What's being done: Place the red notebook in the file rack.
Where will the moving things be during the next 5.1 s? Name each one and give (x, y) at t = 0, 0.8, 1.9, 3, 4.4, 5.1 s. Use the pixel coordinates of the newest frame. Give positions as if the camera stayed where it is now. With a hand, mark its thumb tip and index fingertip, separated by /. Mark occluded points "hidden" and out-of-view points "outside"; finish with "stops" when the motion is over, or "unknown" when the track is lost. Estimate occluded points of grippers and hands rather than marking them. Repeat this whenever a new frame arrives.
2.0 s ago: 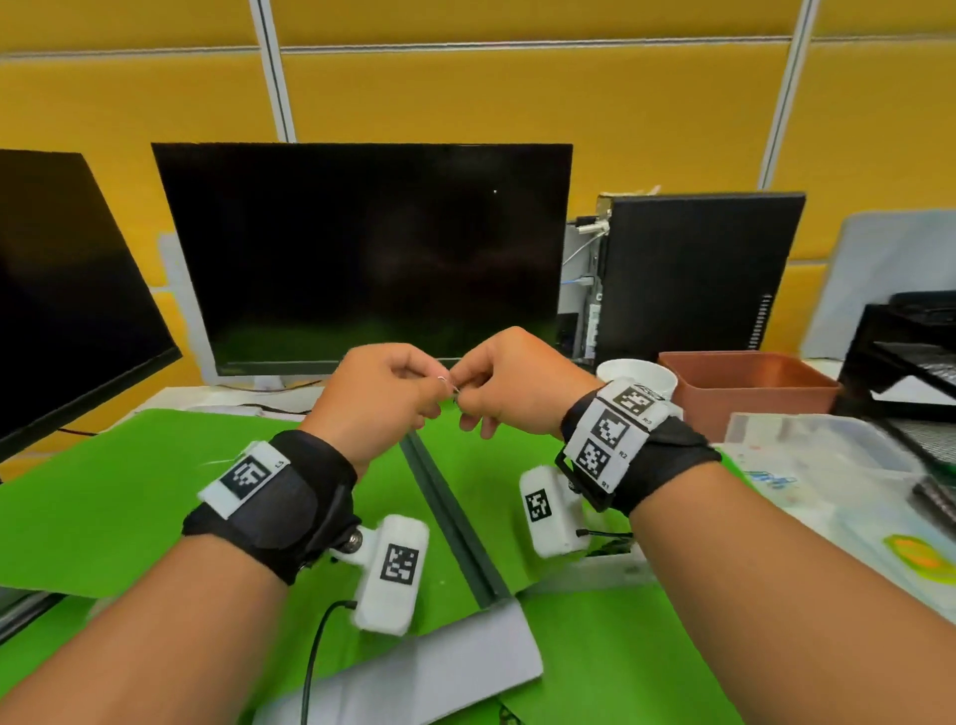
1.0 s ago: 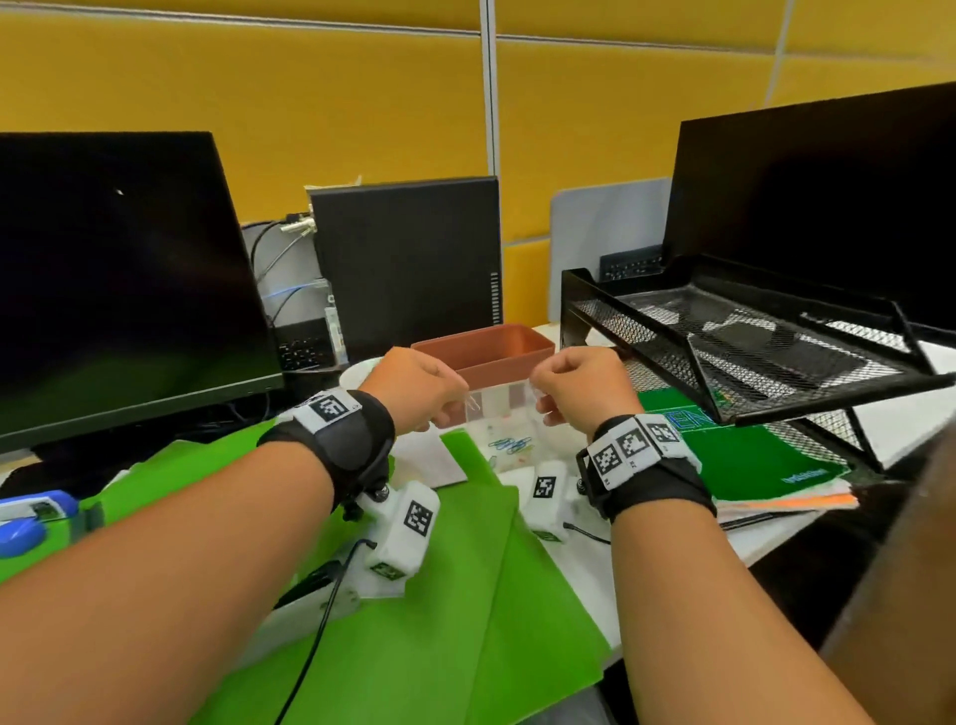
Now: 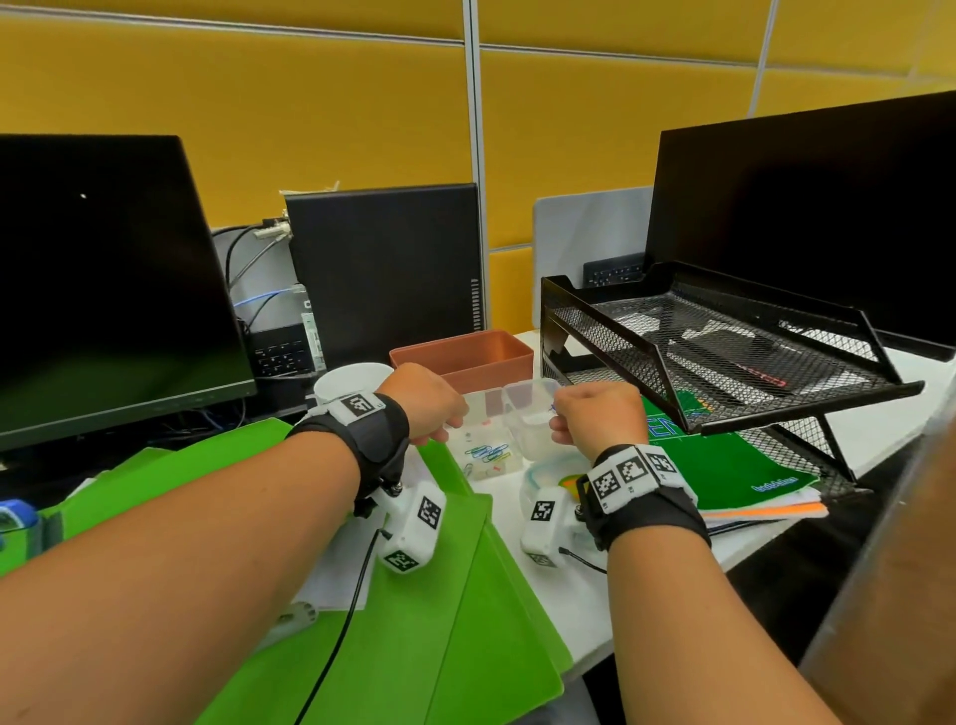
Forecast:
blue and white stapler: (15, 517) (15, 517) (15, 517) (15, 517) (15, 517) (41, 521)
small paper clips: hidden (517, 375) (498, 370) hidden hidden hidden
left hand: (459, 411)/(463, 416) (515, 373)/(522, 376) (488, 366)/(497, 373) (458, 366)/(466, 375) outside outside
right hand: (565, 406)/(551, 409) (525, 382)/(518, 379) (563, 387)/(554, 373) (549, 388)/(537, 372) outside (29, 545)/(28, 526)

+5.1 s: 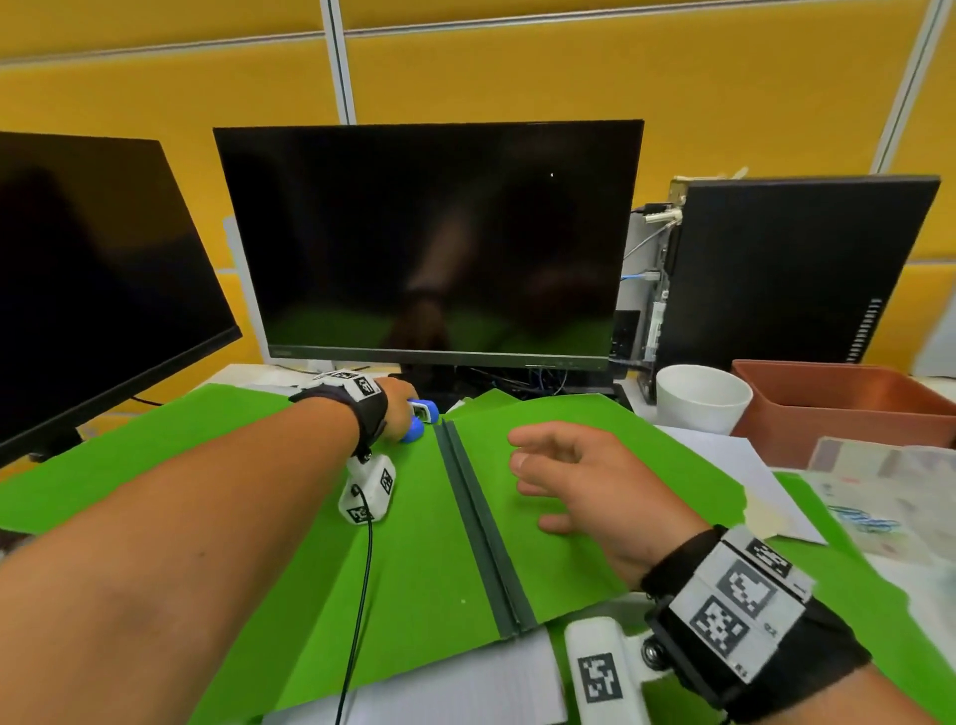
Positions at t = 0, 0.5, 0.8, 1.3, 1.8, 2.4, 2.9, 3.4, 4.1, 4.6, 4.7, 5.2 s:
green folder with gray spine: (478, 523) (478, 523) (478, 523) (478, 523) (478, 523) (478, 523) (478, 523) (441, 547) (479, 536) (504, 392) (496, 380) (545, 340)
blue and white stapler: (418, 419) (482, 377) (608, 342) (814, 344) (795, 411) hidden hidden hidden hidden hidden hidden hidden
left hand: (407, 436)/(412, 415) (500, 368)/(486, 370) (621, 326)/(614, 327) (791, 369)/(790, 358) (778, 409)/(776, 413) (639, 336)/(638, 351) (365, 416)/(365, 425) (314, 424)/(321, 426) (289, 398)/(295, 381) (319, 366)/(353, 358) (332, 348)/(371, 343) (454, 433)/(478, 413)
right hand: (510, 455)/(505, 438) (505, 405)/(526, 366) (615, 364)/(612, 340) (834, 369)/(826, 340) (842, 392)/(844, 401) (725, 382)/(739, 390) (682, 453)/(701, 450) (673, 431)/(673, 398) (757, 422)/(760, 414) (790, 375)/(793, 353) (758, 381)/(747, 352) (702, 400)/(676, 345)

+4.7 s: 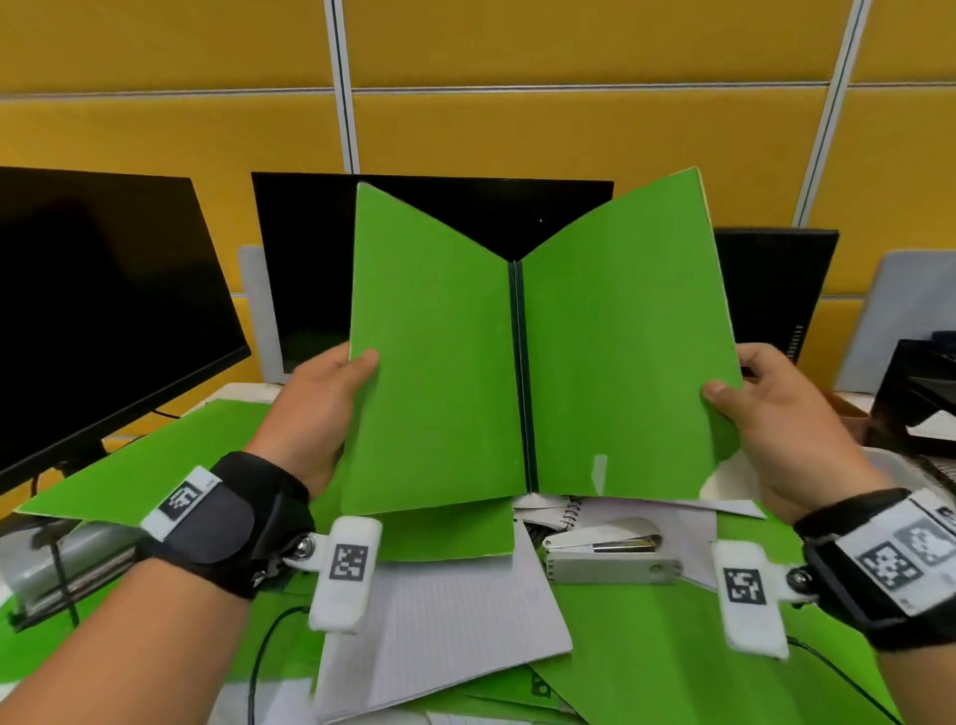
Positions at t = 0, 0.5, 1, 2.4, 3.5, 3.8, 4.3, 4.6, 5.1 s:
green folder with gray spine: (526, 371) (560, 341) (557, 357) outside outside outside stops
left hand: (379, 355)/(409, 352) (479, 422)/(497, 406) (449, 416)/(456, 396) outside outside outside outside outside (498, 419)/(509, 427)
right hand: (705, 381)/(696, 359) (666, 393)/(646, 352) (704, 364)/(635, 372) outside outside outside outside outside (703, 434)/(694, 425)

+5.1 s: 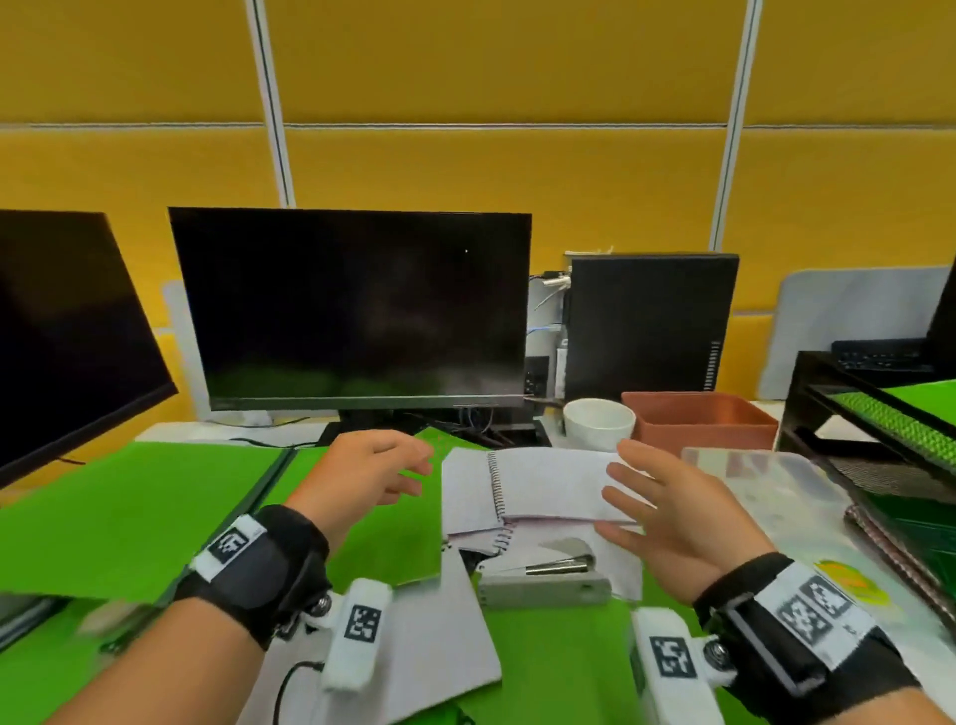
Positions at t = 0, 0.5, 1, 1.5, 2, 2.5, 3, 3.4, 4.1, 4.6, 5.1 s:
green folder with gray spine: (224, 501) (224, 501) (224, 501) (222, 518) (260, 495) (387, 437) (397, 368) (422, 341) (705, 322) outside outside
left hand: (422, 447)/(434, 455) (360, 511)/(369, 515) (153, 493)/(160, 481) (66, 507)/(50, 491) (177, 462)/(158, 400) (285, 466)/(288, 480) (268, 445)/(263, 426) (306, 461)/(315, 406) (658, 367)/(638, 350) outside outside
right hand: (614, 450)/(609, 442) (515, 445)/(504, 438) (419, 509)/(419, 502) (413, 517)/(410, 505) (430, 517)/(418, 475) (458, 477)/(437, 436) (523, 418)/(475, 418) (533, 452)/(512, 416) (797, 419)/(799, 395) outside outside

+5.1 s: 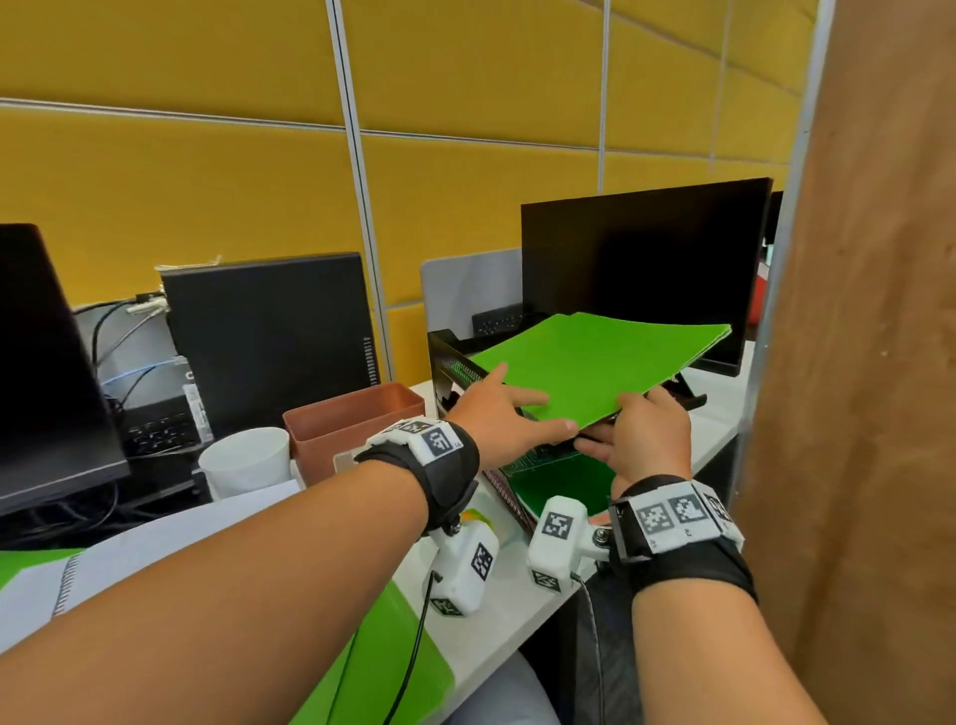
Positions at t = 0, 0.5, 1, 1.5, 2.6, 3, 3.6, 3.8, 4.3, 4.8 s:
red steno notebook: (90, 576) (90, 576) (90, 576) (90, 576) (90, 576) outside hidden outside outside outside
green folder with gray spine: (605, 362) (577, 364) stops
left hand: (576, 425)/(550, 396) (570, 428)/(542, 418) (547, 416)/(532, 381) (102, 481)/(121, 460) outside outside outside outside outside outside
right hand: (619, 404)/(607, 390) (610, 406)/(613, 410) (579, 369)/(578, 369) (299, 440)/(289, 434) (4, 598)/(78, 602) outside outside outside outside outside

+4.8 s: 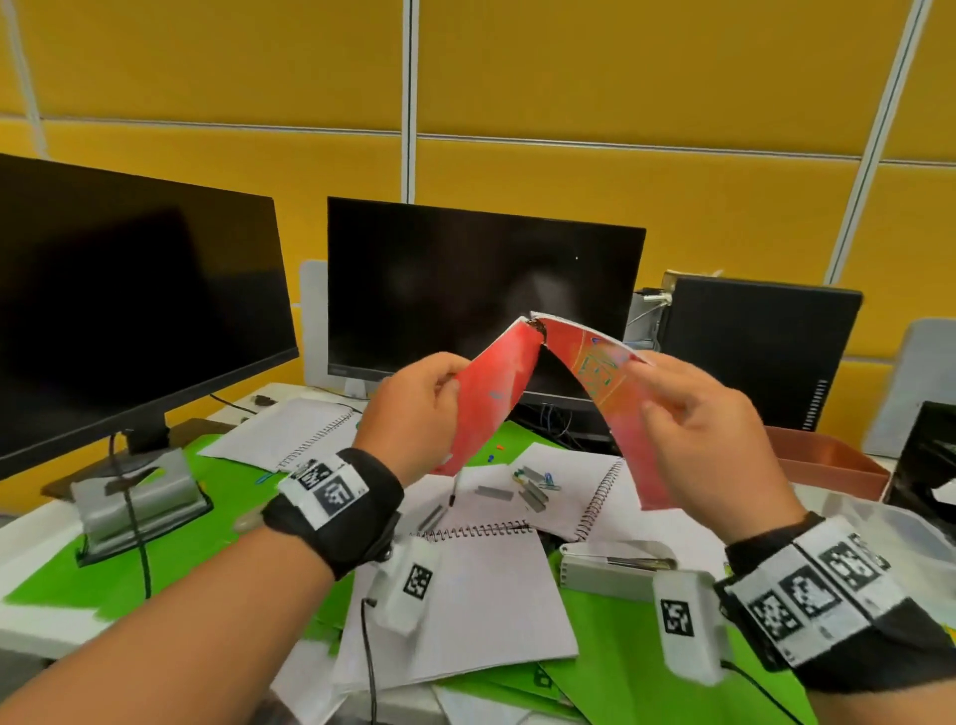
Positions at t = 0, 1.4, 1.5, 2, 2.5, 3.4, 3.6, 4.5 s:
red steno notebook: (553, 381) (576, 419) (582, 408) (526, 368) (492, 377) (704, 345) (816, 358) outside
left hand: (449, 376)/(475, 370) (462, 344)/(500, 377) (493, 376)/(510, 374) (450, 345)/(482, 346) (442, 361)/(451, 343) (646, 399)/(652, 376) (755, 411)/(758, 388) outside
right hand: (650, 401)/(610, 359) (657, 414)/(625, 381) (658, 416)/(630, 374) (593, 428)/(597, 371) (547, 443)/(538, 402) (755, 425)/(763, 391) (867, 448)/(884, 413) outside

